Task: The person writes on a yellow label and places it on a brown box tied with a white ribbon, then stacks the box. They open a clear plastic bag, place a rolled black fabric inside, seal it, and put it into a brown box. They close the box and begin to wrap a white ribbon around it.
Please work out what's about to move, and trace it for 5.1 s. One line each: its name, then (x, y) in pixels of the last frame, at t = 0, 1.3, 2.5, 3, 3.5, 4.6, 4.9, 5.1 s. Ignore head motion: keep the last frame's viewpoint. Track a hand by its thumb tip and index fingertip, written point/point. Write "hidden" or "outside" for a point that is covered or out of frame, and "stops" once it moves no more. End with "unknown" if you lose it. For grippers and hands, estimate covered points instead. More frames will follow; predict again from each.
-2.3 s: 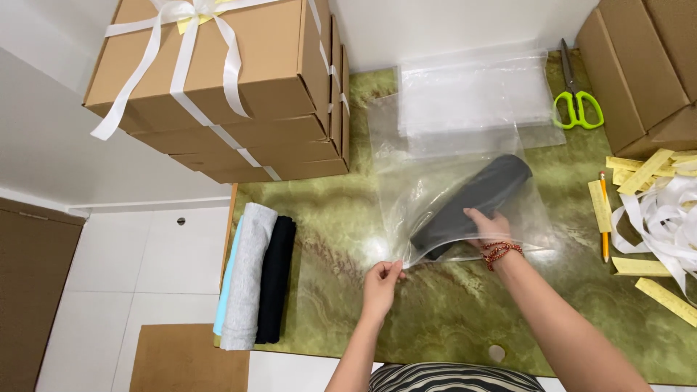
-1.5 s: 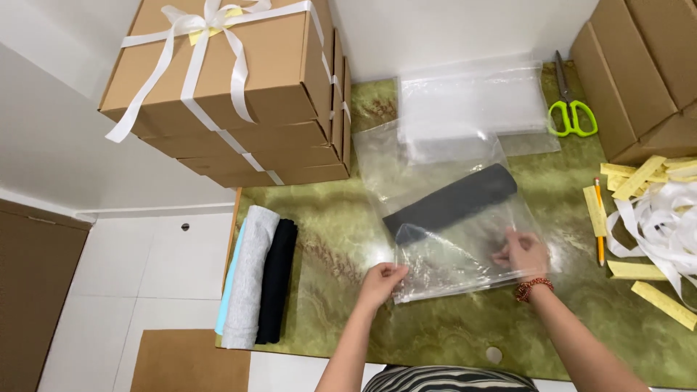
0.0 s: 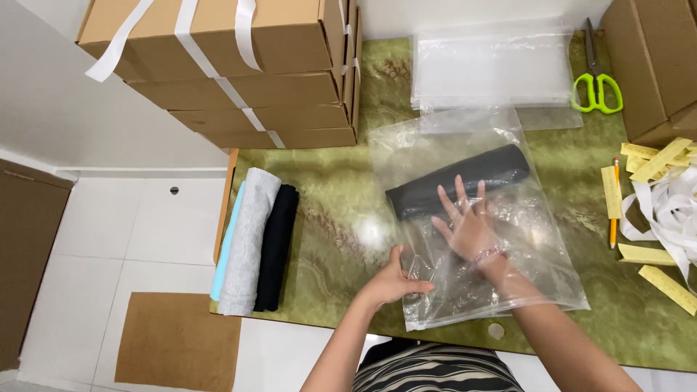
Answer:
rolled black fabric: (458, 182) (441, 141) stops
clear plastic zip bag: (470, 223) (473, 219) (451, 226) (454, 227) (452, 226) (449, 231) stops
left hand: (423, 287)/(399, 248) (395, 236)/(393, 241) (366, 217)/(359, 208) (415, 178)/(405, 144) (419, 191)/(401, 166) (364, 272)/(358, 247) (351, 295)/(352, 270) (351, 306)/(350, 282)
right hand: (431, 217)/(438, 189) (451, 184)/(475, 164) (510, 249)/(504, 233) (452, 172)/(456, 141) (423, 190)/(425, 170) (407, 308)/(395, 278) (374, 353)/(377, 320) (367, 335)/(375, 321)

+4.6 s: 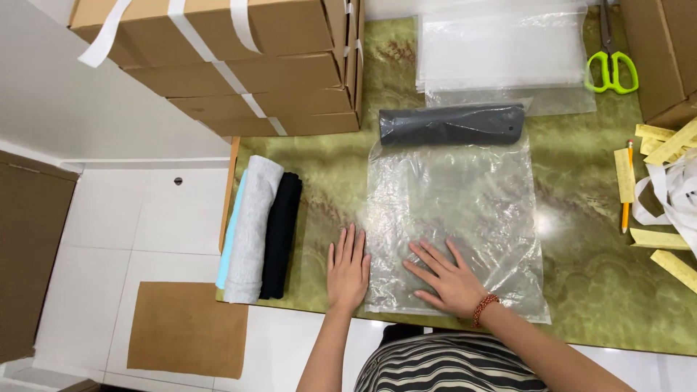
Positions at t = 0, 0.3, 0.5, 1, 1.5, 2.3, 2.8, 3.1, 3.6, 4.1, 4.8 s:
clear plastic zip bag: (455, 212) (455, 212) (455, 218) (451, 220) (453, 218) (439, 208) (438, 215) (437, 210) (437, 217) (442, 220) (443, 210)
left hand: (369, 256)/(363, 232) (356, 279)/(357, 255) (357, 289)/(355, 266) (379, 282)/(375, 279) (384, 267)/(384, 272) (337, 225)/(347, 250) (358, 201)/(350, 195) (366, 211)/(354, 197) (370, 223)/(359, 204) (360, 211)/(354, 201) (359, 194)/(357, 195)
right hand: (413, 291)/(401, 262) (380, 335)/(383, 304) (373, 318)/(381, 305) (381, 290)/(378, 284) (387, 275)/(384, 273) (532, 262)/(528, 274) (518, 225)/(520, 224) (510, 275)/(516, 285) (515, 310)/(515, 315) (540, 256)/(541, 252) (533, 210)/(530, 212)

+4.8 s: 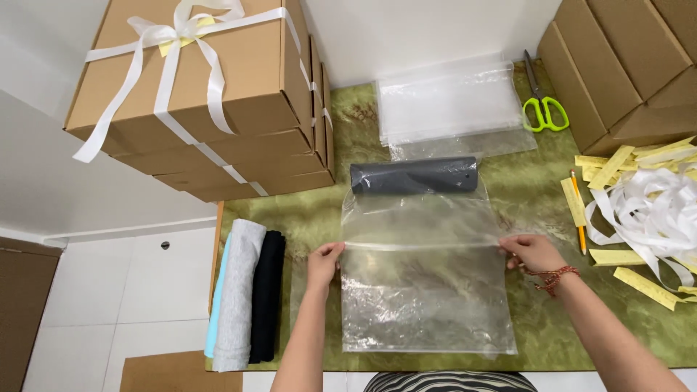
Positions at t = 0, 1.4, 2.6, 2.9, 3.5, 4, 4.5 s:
rolled black fabric: (414, 176) (428, 194) (429, 219) stops
clear plastic zip bag: (423, 253) (435, 225) (435, 238) stops
left hand: (343, 245)/(342, 245) (355, 264)/(358, 273) (417, 218)/(412, 213) (684, 97)/(688, 65) outside outside outside
right hand: (504, 243)/(503, 245) (529, 256)/(522, 257) (617, 214)/(614, 202) outside outside outside outside

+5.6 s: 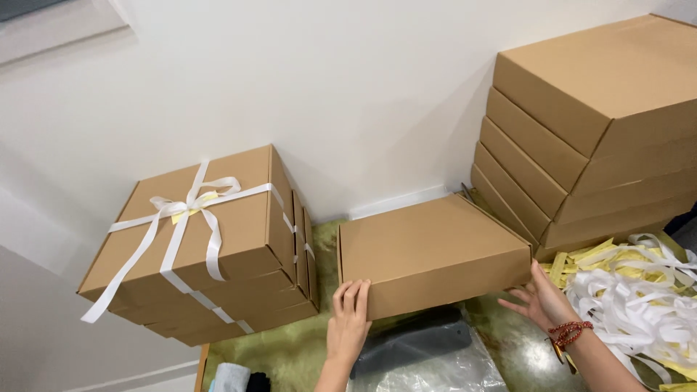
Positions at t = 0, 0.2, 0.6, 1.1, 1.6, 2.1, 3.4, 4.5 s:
rolled black fabric: (412, 341) (412, 341) (412, 341) (412, 341) (412, 341) (412, 341) (412, 341) outside
clear plastic zip bag: (425, 362) (425, 362) (425, 362) (425, 362) (425, 362) (425, 362) outside outside
plain brown cardboard box: (430, 256) (430, 256) (430, 264) (429, 274) (420, 258) (421, 262) (418, 257) (418, 257)
left hand: (367, 324)/(366, 283) (373, 326)/(369, 288) (354, 320)/(372, 301) (332, 237)/(343, 221) (316, 165)/(319, 134) (341, 227)/(332, 213) outside outside
right hand: (532, 259)/(517, 253) (542, 268)/(520, 265) (551, 280)/(526, 284) (518, 286)/(512, 290) (522, 290)/(520, 290) (534, 290)/(520, 290) outside (513, 381)/(520, 388)

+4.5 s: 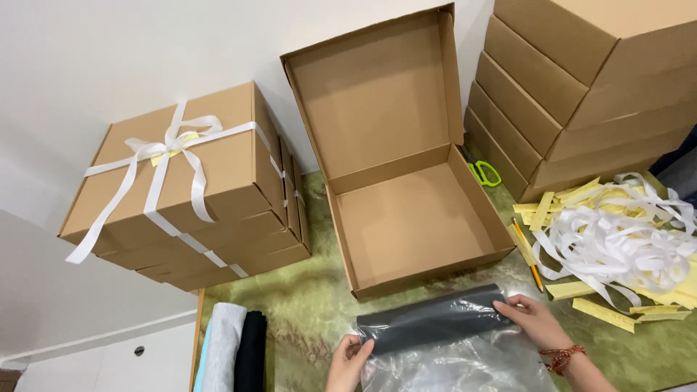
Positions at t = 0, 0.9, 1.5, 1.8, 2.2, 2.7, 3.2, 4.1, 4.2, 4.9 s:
rolled black fabric: (433, 320) (407, 213) (405, 215) (405, 215) (405, 215) hidden hidden hidden hidden hidden
clear plastic zip bag: (446, 351) (427, 251) (416, 248) (416, 248) (416, 248) (416, 248) hidden hidden hidden hidden
plain brown cardboard box: (405, 201) (405, 201) (409, 197) (407, 195) (410, 201) (418, 220) (420, 231) (413, 242) stops
left hand: (370, 341)/(361, 346) (362, 219)/(353, 228) (358, 249)/(353, 222) (352, 280)/(341, 272) (336, 286)/(329, 275) (327, 292)/(325, 282) (324, 312)/(325, 303) (338, 283)/(329, 276) (340, 276)/(329, 273) (328, 257)/(322, 239)
right hand: (496, 305)/(503, 311) (441, 191)/(450, 192) (444, 110)/(450, 95) (457, 105)/(457, 101) (481, 138)/(477, 138) (519, 208)/(512, 208) (532, 280)/(546, 234) (487, 272)/(502, 245) (485, 259)/(498, 242) (489, 229)/(490, 223)

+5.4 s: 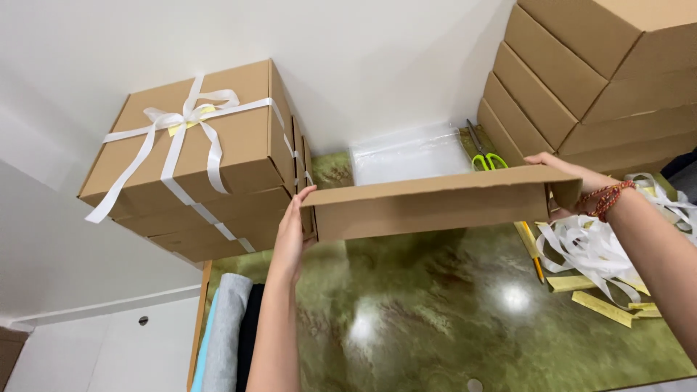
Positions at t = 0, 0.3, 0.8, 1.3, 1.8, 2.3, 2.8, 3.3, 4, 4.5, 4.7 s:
plain brown cardboard box: (433, 207) (440, 207) (443, 200) (440, 193) (440, 195) (437, 199) (449, 256) (439, 276) (440, 270) stops
left hand: (294, 195)/(318, 188) (292, 184)/(316, 183) (288, 179)/(310, 162) (297, 176)/(298, 171) (286, 172)/(319, 161) (324, 210)/(308, 187) (343, 275)/(324, 240) (382, 308)/(347, 294) (400, 297)/(366, 275) (555, 286)/(561, 275) (623, 283)/(621, 288)
right hand: (527, 159)/(526, 181) (549, 147)/(537, 175) (546, 141)/(516, 163) (579, 115)/(525, 138) (607, 113)/(539, 138) (543, 185)/(551, 141) (585, 244)/(551, 219) (524, 296)/(518, 274) (527, 284)/(517, 266) (665, 292)/(650, 279) outside

